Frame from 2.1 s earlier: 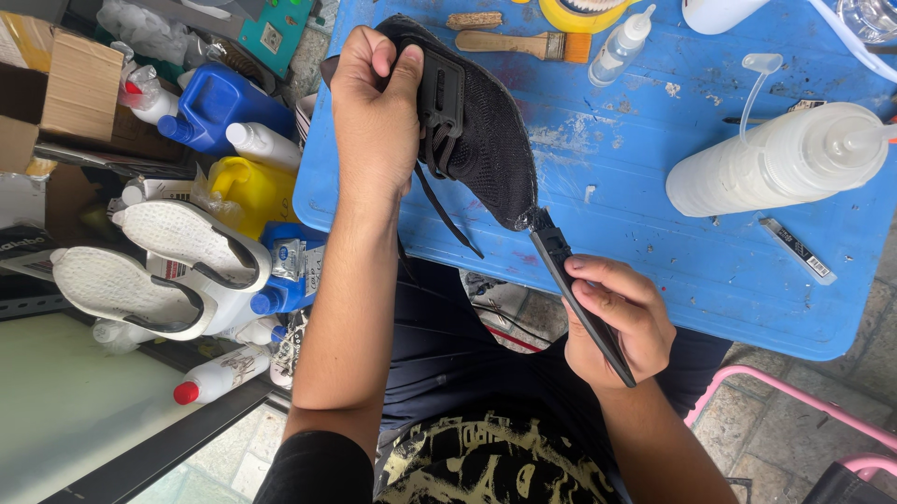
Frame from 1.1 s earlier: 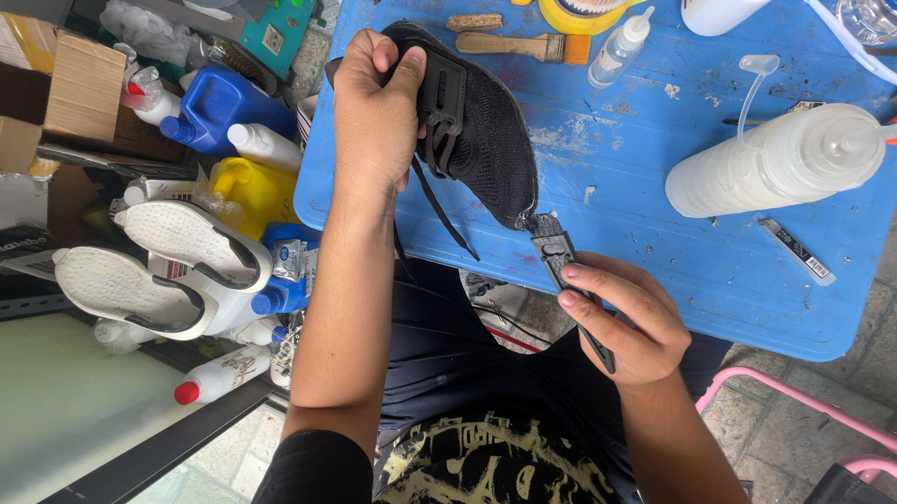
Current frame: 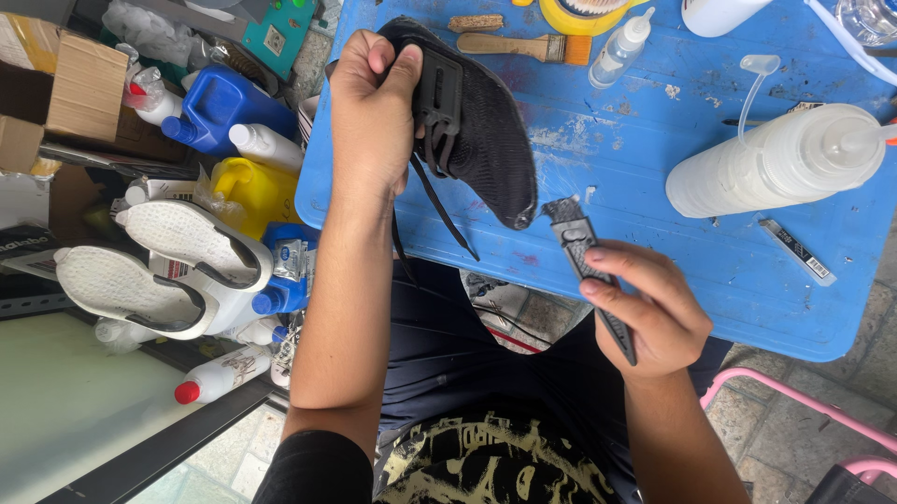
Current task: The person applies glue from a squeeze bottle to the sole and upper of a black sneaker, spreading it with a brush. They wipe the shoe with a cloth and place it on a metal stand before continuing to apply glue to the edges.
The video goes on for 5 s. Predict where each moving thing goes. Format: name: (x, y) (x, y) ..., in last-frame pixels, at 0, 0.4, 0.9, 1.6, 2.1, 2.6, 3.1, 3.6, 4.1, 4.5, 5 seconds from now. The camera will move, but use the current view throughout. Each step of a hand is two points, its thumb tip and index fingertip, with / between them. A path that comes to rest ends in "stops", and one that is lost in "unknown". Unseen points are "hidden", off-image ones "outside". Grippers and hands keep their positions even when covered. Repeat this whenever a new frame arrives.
black sneaker without outsole: (469, 126) (447, 155) (456, 195) (445, 210) (389, 183) (380, 160) (398, 137) (409, 142) (395, 162) (427, 191) (364, 218)
black glue brush: (590, 277) (625, 263) (560, 239) (578, 173) (683, 236) (621, 257) (695, 215) (622, 200) (671, 202) (601, 270) (517, 299)
left hand: (412, 46)/(387, 68) (406, 67)/(386, 83) (431, 115)/(418, 122) (420, 136)/(426, 130) (351, 175)/(376, 148) (300, 160)/(301, 165) (300, 93)/(277, 124) (320, 95)/(291, 127) (355, 151)/(315, 136) (407, 199)/(365, 172) (365, 257)/(308, 228)
right hand: (573, 279)/(589, 282) (626, 300)/(650, 272) (575, 245)/(602, 203) (584, 181)/(621, 159) (710, 225)/(713, 218) (607, 247)/(594, 245) (785, 232)/(713, 214) (658, 209)/(650, 195) (719, 192)/(681, 199) (622, 240)/(592, 253) (529, 277)/(501, 284)

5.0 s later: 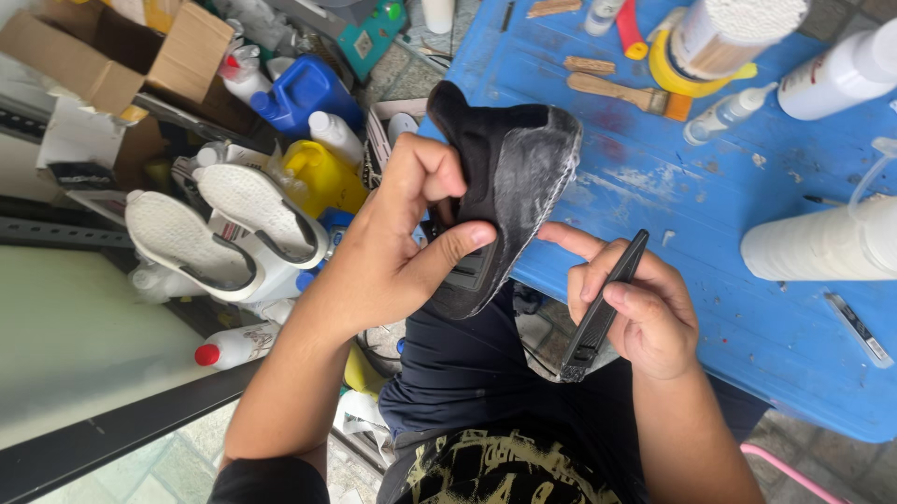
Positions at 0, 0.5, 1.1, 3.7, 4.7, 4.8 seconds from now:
black sneaker without outsole: (505, 196) (261, 228) outside outside outside outside
black glue brush: (604, 305) (500, 259) (518, 209) hidden (471, 143) (469, 144)
left hand: (491, 232)/(455, 193) (269, 210)/(224, 206) (36, 22)/(41, 13) outside outside outside
right hand: (622, 287)/(591, 289) (506, 227)/(482, 232) (529, 176)/(508, 182) (585, 181)/(569, 173) (512, 124)/(500, 111) (510, 124)/(499, 111)

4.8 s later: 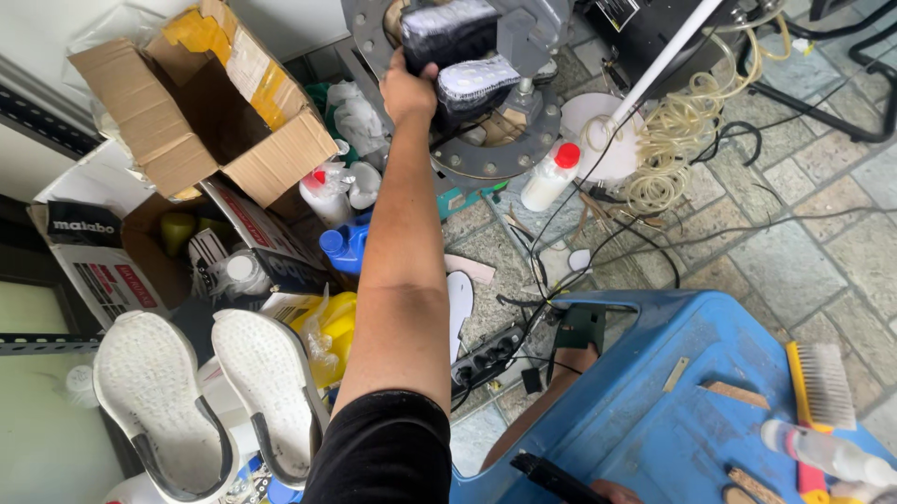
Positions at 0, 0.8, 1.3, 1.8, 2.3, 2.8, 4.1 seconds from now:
black sneaker without outsole: (476, 87) (476, 87) (476, 87) (476, 87) (484, 95) (473, 77) (466, 72)
black sneaker with white tag: (448, 34) (308, 79) (318, 444) outside (611, 438) (599, 454) (592, 443)
black glue brush: (558, 480) (592, 491) outside outside hidden hidden hidden
left hand: (432, 66)/(396, 38) (299, 126)/(264, 101) outside outside (470, 132)/(414, 86) (470, 112)/(433, 79) (476, 110)/(420, 67)
right hand: (617, 503)/(609, 473) outside/(612, 478) outside outside (594, 496)/(608, 455) outside/(594, 468) (585, 495)/(588, 461)

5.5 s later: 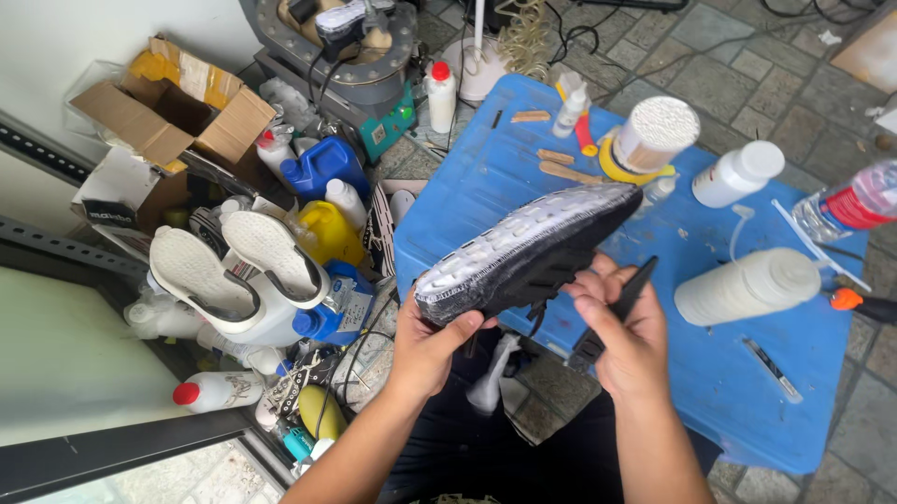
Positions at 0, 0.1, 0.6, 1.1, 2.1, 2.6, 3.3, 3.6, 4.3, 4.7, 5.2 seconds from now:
black sneaker with white tag: (530, 256) (547, 258) (543, 228) (564, 227) (558, 243) (545, 234) (601, 252) stops
black glue brush: (614, 314) (630, 319) (633, 305) (628, 303) (651, 325) (613, 292) (485, 272) (475, 274) (469, 330) (472, 343) (476, 342)
blue and grey cloth: (389, 385) (389, 385) (389, 385) (389, 385) (389, 385) (389, 385) (432, 399) (419, 377) (405, 344) (429, 376) (426, 379)
left hand: (477, 315)/(465, 270) (495, 328)/(472, 273) (523, 307)/(486, 249) (516, 316)/(551, 272) (540, 298)/(529, 259) (523, 291)/(519, 269) (417, 373)/(398, 372) (414, 374)/(406, 374) (402, 360)/(400, 328) (424, 369)/(417, 362) (422, 373)/(409, 373)
right hand: (587, 307)/(611, 295) (611, 304)/(631, 295) (616, 288)/(628, 277) (600, 298)/(620, 278) (658, 312)/(654, 303) (629, 293)/(623, 290) (494, 276)/(500, 267) (484, 274)/(487, 270) (459, 337)/(465, 329) (465, 348)/(467, 348) (475, 344)/(477, 344)

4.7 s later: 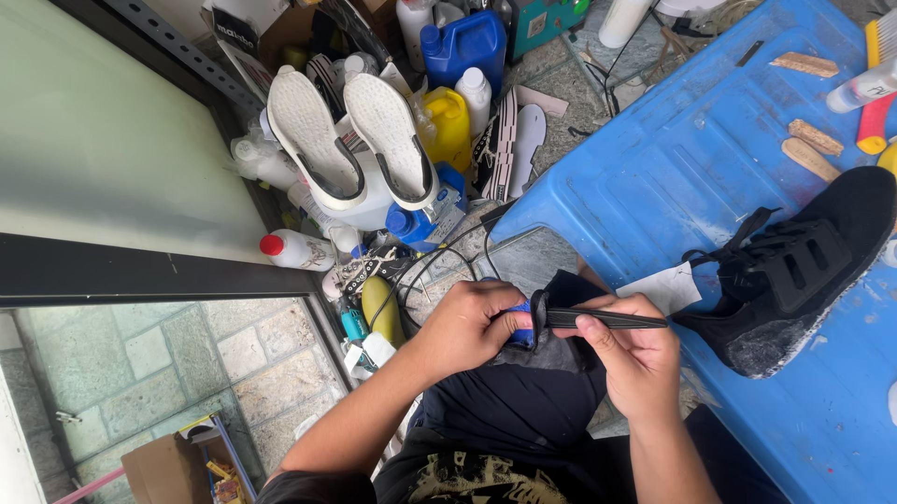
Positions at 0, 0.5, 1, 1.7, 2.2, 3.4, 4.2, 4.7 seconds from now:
black glue brush: (596, 319) (603, 321) (556, 284) (492, 265) (487, 265) (499, 267) (667, 398) outside
blue and grey cloth: (533, 333) (536, 337) (415, 316) (419, 282) stops
left hand: (532, 324)/(523, 313) (536, 330)/(518, 323) (428, 294)/(425, 291) (412, 122)/(376, 103) (416, 123)/(379, 103) (388, 149)/(389, 120) (480, 174)/(477, 189) (793, 301)/(750, 293)
right hand: (585, 321)/(588, 322) (600, 322)/(603, 323) (550, 287)/(555, 293) (491, 263)/(495, 263) (488, 264)/(491, 265) (499, 265)/(502, 267) (659, 408)/(681, 390) outside

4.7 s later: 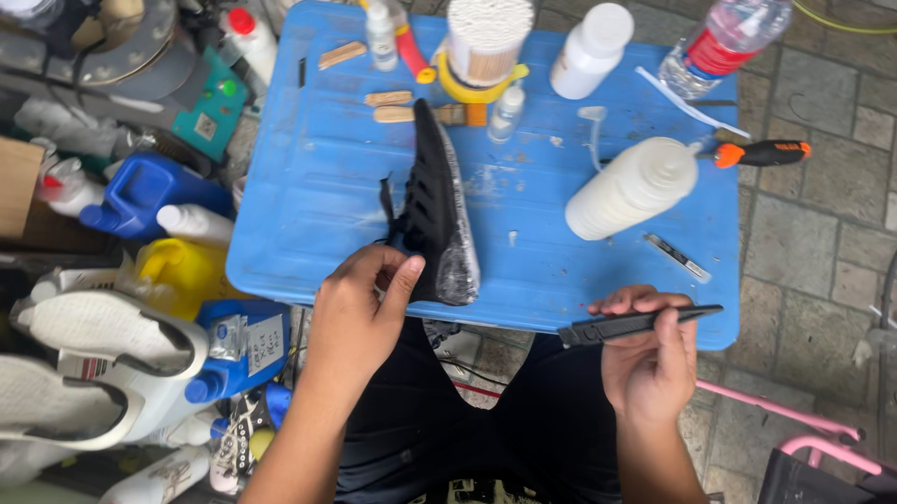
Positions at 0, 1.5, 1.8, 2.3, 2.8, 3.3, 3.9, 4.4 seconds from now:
black sneaker with white tag: (437, 210) (483, 268) (476, 274) (476, 276) (441, 280) (453, 306) (457, 308) (463, 305)
black glue brush: (638, 323) (545, 297) (539, 304) (544, 309) (592, 286) (648, 263) (664, 252) (658, 248)
large white squeeze bottle: (631, 189) (631, 189) (631, 189) (631, 189) (631, 189) (687, 190) (675, 191) (666, 192)
left hand: (418, 259)/(402, 269) (459, 314)/(451, 264) (438, 296)/(452, 252) (448, 299)/(451, 257) (430, 311)/(410, 290) (433, 327)/(423, 297) (425, 332)/(430, 309) (428, 324)/(435, 304)
right hand: (672, 315)/(646, 315) (501, 316)/(490, 275) (489, 322)/(481, 276) (495, 325)/(499, 266) (688, 218)/(587, 189) (731, 223)/(673, 191) (711, 229)/(663, 190) (701, 224)/(666, 180)

